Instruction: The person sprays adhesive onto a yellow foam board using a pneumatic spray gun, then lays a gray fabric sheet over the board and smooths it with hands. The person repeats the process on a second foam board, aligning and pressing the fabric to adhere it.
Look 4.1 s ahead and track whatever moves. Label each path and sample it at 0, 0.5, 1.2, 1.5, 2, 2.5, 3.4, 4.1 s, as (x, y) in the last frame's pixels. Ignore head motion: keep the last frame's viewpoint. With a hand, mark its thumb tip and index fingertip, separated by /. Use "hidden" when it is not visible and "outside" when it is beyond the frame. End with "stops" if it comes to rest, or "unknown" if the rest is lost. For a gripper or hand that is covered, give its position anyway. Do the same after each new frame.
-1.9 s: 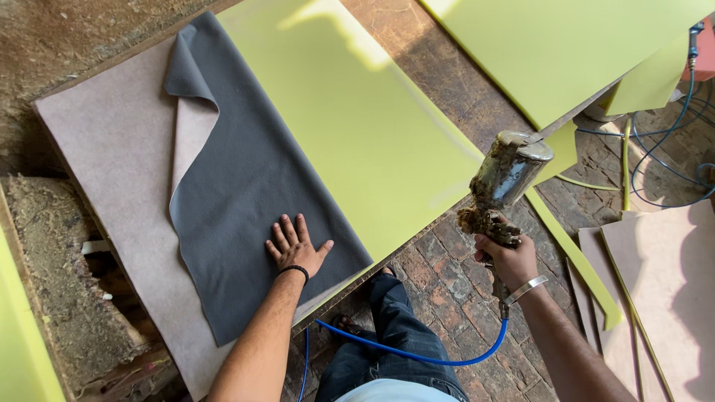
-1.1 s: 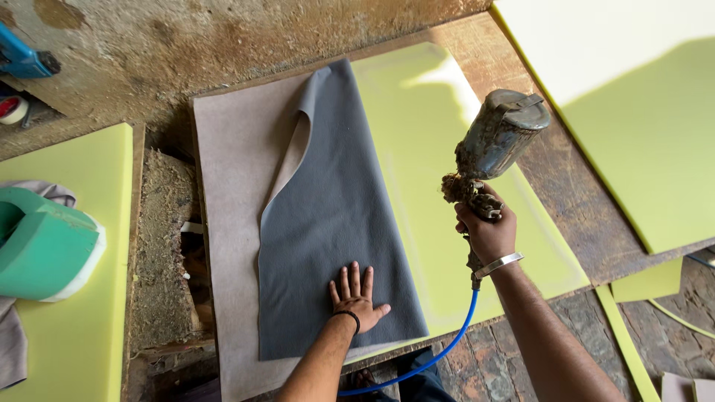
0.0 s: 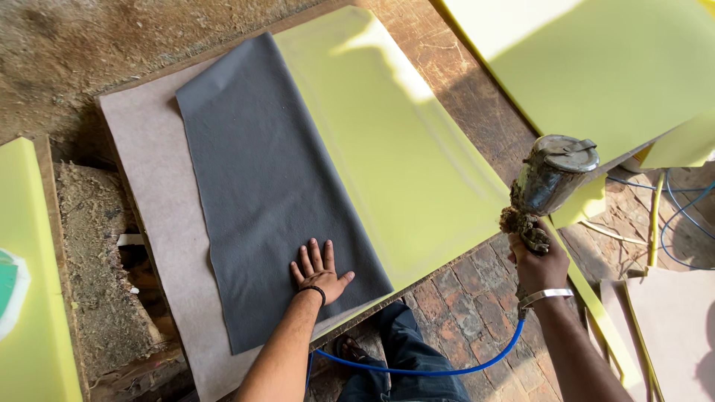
metal pneumatic spray gun with blue hose: (538, 201) (472, 170) (507, 169) (494, 217) (544, 182) (497, 169) (90, 247) (48, 265)
right hand: (511, 235)/(522, 219) (457, 216)/(466, 191) (489, 215)/(502, 191) (487, 264)/(492, 245) (514, 228)/(525, 206) (477, 217)/(483, 197) (172, 297)/(152, 262) (254, 296)/(252, 271)

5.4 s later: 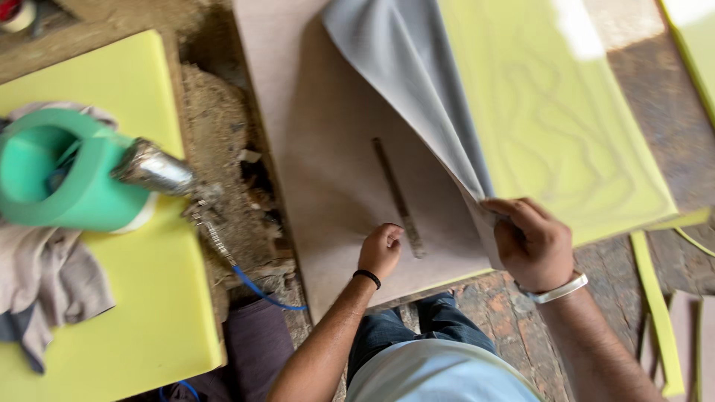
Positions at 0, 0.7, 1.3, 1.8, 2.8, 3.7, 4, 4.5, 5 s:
gray two-sided fabric sheet: (374, 140) (468, 137) (460, 119) (454, 133) (442, 138) (442, 90) (498, 35) (466, 11) (448, 21)
left hand: (397, 241)/(400, 230) (472, 202)/(456, 173) (589, 153)/(578, 131) (516, 187)/(508, 157) (568, 199)/(561, 167) (433, 39)/(424, 46) outside outside outside
right hand: (507, 216)/(493, 200) outside (664, 225)/(668, 224) (646, 230)/(659, 235) (634, 220)/(646, 215) (487, 165)/(472, 138) (453, 92)/(444, 70) (453, 18)/outside outside

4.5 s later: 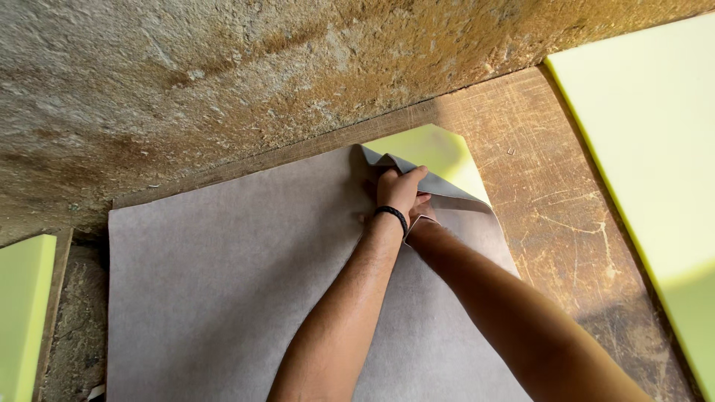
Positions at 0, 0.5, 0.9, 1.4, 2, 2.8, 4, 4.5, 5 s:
gray two-sided fabric sheet: (307, 307) (327, 336) stops
left hand: (428, 161)/(420, 161) (396, 173)/(389, 160) (388, 175)/(369, 147) (394, 212)/(373, 178) (341, 174)/(311, 148) (373, 256)/(347, 220) outside outside outside
right hand: (374, 216)/(374, 183) (388, 185)/(385, 148) (411, 156)/(434, 114) (416, 199)/(441, 153) (416, 191)/(424, 150) (443, 261)/(467, 212) (475, 361)/(509, 309) outside/(277, 394) outside

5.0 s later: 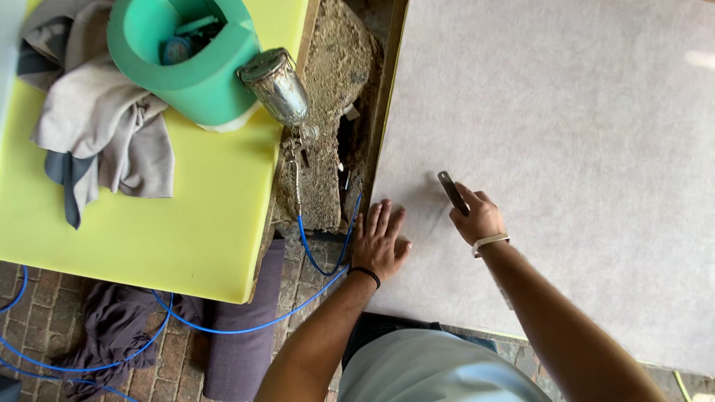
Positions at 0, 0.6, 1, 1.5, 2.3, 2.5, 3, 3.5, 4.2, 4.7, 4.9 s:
metal ruler: (471, 229) (454, 224) (453, 225) (447, 211) (354, 192) (303, 197) (392, 190) (452, 192) (465, 177) (335, 205) (291, 204)
left hand: (409, 243)/(400, 207) (410, 245)/(402, 208) (410, 245)/(402, 208) (410, 244)/(402, 209) (410, 239)/(397, 214) (410, 233)/(401, 199) (409, 238)/(399, 206) (412, 241)/(404, 203) (411, 240)/(403, 203) (414, 234)/(405, 200) (412, 228)/(403, 195)
right hand: (455, 208)/(458, 179) (439, 201)/(435, 176) (437, 201)/(434, 175) (432, 192)/(440, 161) (340, 190)/(327, 179) (296, 194)/(282, 182) (374, 198)/(367, 170) (438, 188)/(438, 166) (443, 174)/(441, 153) (326, 208)/(303, 184) (284, 208)/(268, 186)

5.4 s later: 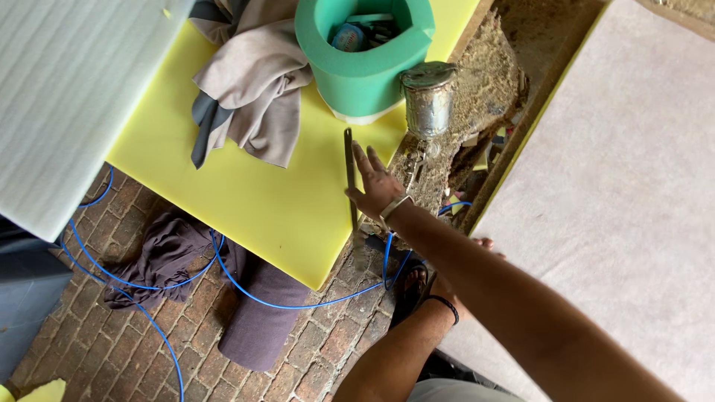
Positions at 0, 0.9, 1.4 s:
metal ruler: (351, 179) (378, 188) (373, 189)
left hand: (498, 288)/(498, 255) (445, 267)/(449, 253) (371, 248)/(354, 238)
right hand: (350, 190)/(362, 143) (499, 250)/(526, 213) (499, 288)/(517, 258)

